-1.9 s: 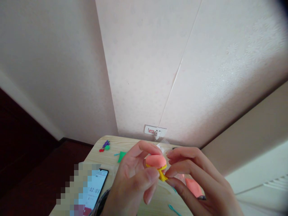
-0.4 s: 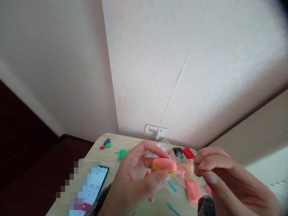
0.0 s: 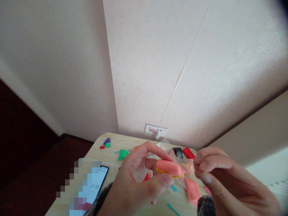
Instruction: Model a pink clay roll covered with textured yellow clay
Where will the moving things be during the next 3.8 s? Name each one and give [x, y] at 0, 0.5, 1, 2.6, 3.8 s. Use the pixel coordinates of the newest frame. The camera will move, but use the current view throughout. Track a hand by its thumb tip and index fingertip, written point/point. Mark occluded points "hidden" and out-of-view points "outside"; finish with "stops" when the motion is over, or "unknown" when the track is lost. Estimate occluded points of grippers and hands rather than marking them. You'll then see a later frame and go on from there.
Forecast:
pink clay roll with yellow textured layer: [169, 169] [171, 170] [173, 174] [180, 182] [175, 180]
small piece of yellow clay: [203, 173] [211, 173] [200, 176] hidden hidden
left hand: [179, 170]/[171, 168] [181, 177]/[174, 168] [186, 191]/[177, 169] [201, 209]/[190, 178] [185, 191]/[177, 174]
right hand: [199, 171]/[200, 176] [208, 174]/[197, 179] [199, 174]/[197, 180] unknown

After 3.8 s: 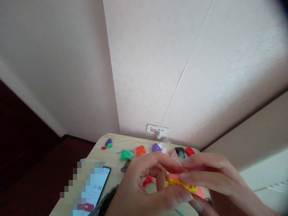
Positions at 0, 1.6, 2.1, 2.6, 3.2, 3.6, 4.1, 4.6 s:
pink clay roll with yellow textured layer: [180, 182] [176, 177] [176, 176] [176, 175] [177, 176] stops
left hand: [191, 193]/[182, 175] [188, 188]/[179, 175] [188, 187]/[178, 175] [189, 186]/[182, 174] [193, 187]/[181, 172] [199, 192]/[181, 175] [196, 186]/[178, 173] [198, 188]/[180, 175]

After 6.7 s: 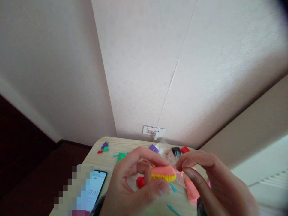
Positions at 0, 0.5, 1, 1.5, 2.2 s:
pink clay roll with yellow textured layer: [163, 173] [163, 174] [169, 176] [166, 172] [166, 174]
left hand: [173, 180]/[168, 170] [174, 181]/[168, 171] [179, 183]/[173, 171] [174, 177]/[170, 168] [171, 175]/[178, 173]
right hand: [186, 167]/[182, 171] [178, 165]/[177, 171] [182, 168]/[178, 166] [184, 166]/[178, 162] [182, 168]/[175, 161]

